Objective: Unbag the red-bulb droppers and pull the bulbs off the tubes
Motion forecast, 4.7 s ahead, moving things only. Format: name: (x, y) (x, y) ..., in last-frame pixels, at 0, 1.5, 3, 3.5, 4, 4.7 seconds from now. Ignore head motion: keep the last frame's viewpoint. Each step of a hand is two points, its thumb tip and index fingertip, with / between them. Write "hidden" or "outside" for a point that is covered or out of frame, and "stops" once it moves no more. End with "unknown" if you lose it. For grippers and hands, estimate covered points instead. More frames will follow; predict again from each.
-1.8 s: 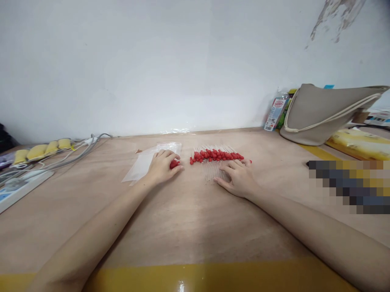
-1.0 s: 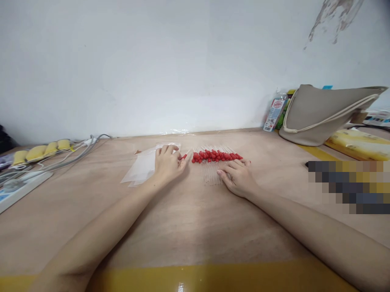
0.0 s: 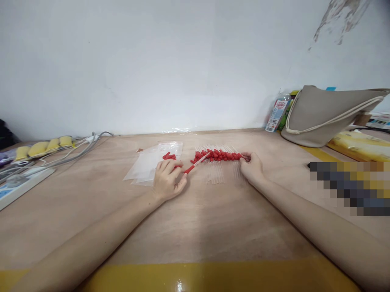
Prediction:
red rubber dropper bulb: (189, 170) (189, 172) (188, 179) (190, 179) (189, 176) (183, 158)
clear dropper tube: (202, 159) (205, 163) (239, 173) (246, 174) (229, 162) (231, 170)
left hand: (184, 174)/(185, 174) (184, 175)/(185, 175) (191, 183)/(187, 188) (192, 183)/(187, 188) (190, 177)/(188, 182) (187, 161)/(186, 158)
right hand: (241, 159)/(240, 154) (236, 160)/(236, 156) (236, 162)/(234, 161) (243, 169)/(248, 177) (230, 163)/(232, 166) (231, 166)/(231, 163)

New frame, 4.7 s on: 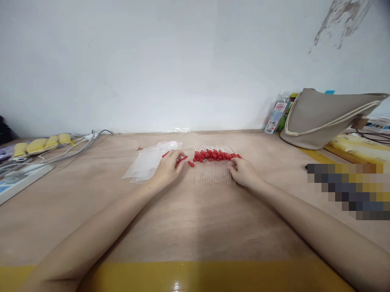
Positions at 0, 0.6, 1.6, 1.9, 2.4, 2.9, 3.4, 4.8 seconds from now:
red rubber dropper bulb: hidden hidden (197, 154) (196, 152) (192, 173) (199, 188) (177, 176) hidden
clear dropper tube: hidden hidden hidden hidden (206, 165) (209, 187) (227, 166) hidden
left hand: (186, 161)/(185, 158) (246, 174)/(246, 174) (202, 157)/(200, 154) (198, 152)/(198, 153) (190, 177)/(192, 176) (204, 194)/(204, 188) (175, 176)/(173, 185) (194, 159)/(190, 159)
right hand: (231, 167)/(230, 164) (244, 162)/(245, 163) (221, 182)/(227, 181) (237, 157)/(240, 163) (213, 184)/(214, 163) (208, 189)/(207, 189) (230, 170)/(225, 166) (220, 179)/(221, 172)

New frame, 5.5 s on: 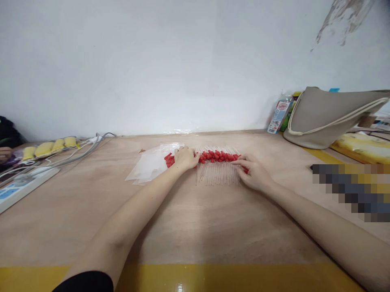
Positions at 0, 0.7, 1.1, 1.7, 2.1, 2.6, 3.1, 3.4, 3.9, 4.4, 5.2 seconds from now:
red rubber dropper bulb: hidden (197, 154) (196, 152) (189, 172) (196, 184) (198, 190) (197, 193) (190, 189) (171, 148) (175, 147) hidden
clear dropper tube: hidden hidden hidden (199, 161) (210, 182) (207, 190) (207, 192) (215, 185) (207, 167) (197, 174) (198, 174)
red-bulb dropper: hidden (247, 181) (245, 170) stops
left hand: (199, 153)/(195, 158) (196, 152)/(193, 156) (194, 152)/(193, 157) (186, 175)/(185, 178) (190, 186)/(191, 184) (201, 191)/(201, 191) (199, 194)/(200, 196) (192, 190)/(192, 193) (172, 150)/(171, 144) (178, 146)/(174, 149) (193, 155)/(189, 158)
right hand: (237, 167)/(232, 165) (248, 182)/(244, 175) (246, 167)/(248, 171) (241, 161)/(242, 161) (210, 183)/(207, 178) (208, 191)/(210, 193) (212, 195)/(209, 196) (223, 188)/(216, 184) (210, 166)/(206, 166) (195, 186)/(196, 174) (201, 190)/(201, 180)

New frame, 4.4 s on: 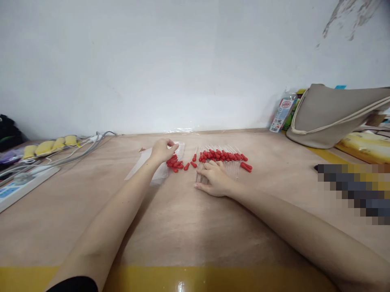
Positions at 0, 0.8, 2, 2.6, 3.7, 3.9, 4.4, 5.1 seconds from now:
red rubber dropper bulb: (194, 158) (194, 157) (198, 182) (200, 188) (197, 195) (180, 182) (164, 144) (167, 152)
clear dropper tube: hidden hidden (211, 182) (209, 188) (206, 194) (227, 170) (203, 170) (199, 175)
left hand: (178, 145)/(175, 148) (194, 154)/(190, 157) (202, 187)/(204, 174) (203, 188)/(200, 188) (198, 194)/(197, 199) (182, 180)/(182, 187) (167, 146)/(164, 142) (169, 145)/(167, 153)
right hand: (195, 186)/(196, 174) (202, 190)/(201, 180) (210, 182)/(208, 182) (210, 189)/(210, 191) (220, 195)/(209, 193) (229, 177)/(221, 171) (207, 170)/(204, 171) (194, 189)/(201, 179)

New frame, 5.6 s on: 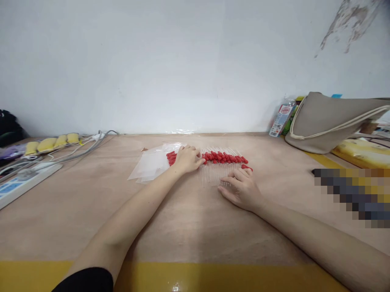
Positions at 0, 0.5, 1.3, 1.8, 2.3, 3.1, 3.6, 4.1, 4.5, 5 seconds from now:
red rubber dropper bulb: (203, 161) (203, 156) (204, 185) (204, 190) (205, 194) (173, 161) (178, 150) hidden hidden hidden
clear dropper tube: hidden hidden (217, 185) (213, 190) (213, 194) (229, 167) (210, 170) hidden hidden hidden
left hand: (205, 159)/(200, 159) (202, 154)/(200, 159) (196, 188)/(201, 183) (206, 193)/(203, 194) (206, 196)/(200, 200) (172, 160)/(176, 162) (184, 150)/(180, 149) (190, 157)/(185, 158) (201, 159)/(197, 162) (195, 157)/(192, 160)
right hand: (222, 187)/(222, 182) (222, 185)/(222, 180) (218, 188)/(215, 185) (213, 192)/(212, 192) (217, 196)/(214, 194) (234, 172)/(227, 165) (212, 171)/(212, 174) (200, 181)/(210, 179) (215, 179)/(218, 178) (220, 178)/(221, 178)

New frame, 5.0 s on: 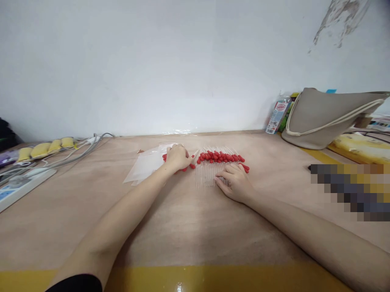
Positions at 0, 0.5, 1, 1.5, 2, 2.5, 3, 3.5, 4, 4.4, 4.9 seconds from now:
red rubber dropper bulb: (190, 159) (190, 181) (197, 187) (199, 191) (198, 193) (197, 193) (176, 158) (181, 161) hidden hidden hidden
clear dropper tube: (196, 154) (202, 172) (209, 187) (207, 192) (206, 193) (205, 195) (218, 168) (218, 169) hidden hidden hidden
red-bulb dropper: hidden (195, 160) (195, 160) (195, 160) (195, 160) (195, 160) (195, 160) (195, 160) (196, 158) (195, 156) (193, 169)
left hand: (191, 157)/(188, 161) (185, 185)/(185, 185) (190, 191)/(193, 187) (201, 193)/(200, 191) (199, 193)/(197, 195) (198, 195)/(195, 199) (175, 160)/(180, 158) (186, 163)/(183, 164) (197, 159)/(191, 161) (197, 155)/(191, 158) (186, 176)/(183, 176)
right hand: (217, 178)/(218, 178) (211, 186)/(207, 172) (210, 187)/(209, 186) (207, 194)/(210, 196) (210, 195)/(208, 195) (214, 197)/(208, 193) (223, 171)/(218, 166) (222, 171)/(216, 170) (213, 177)/(214, 176) (210, 181)/(216, 180) (214, 175)/(216, 174)

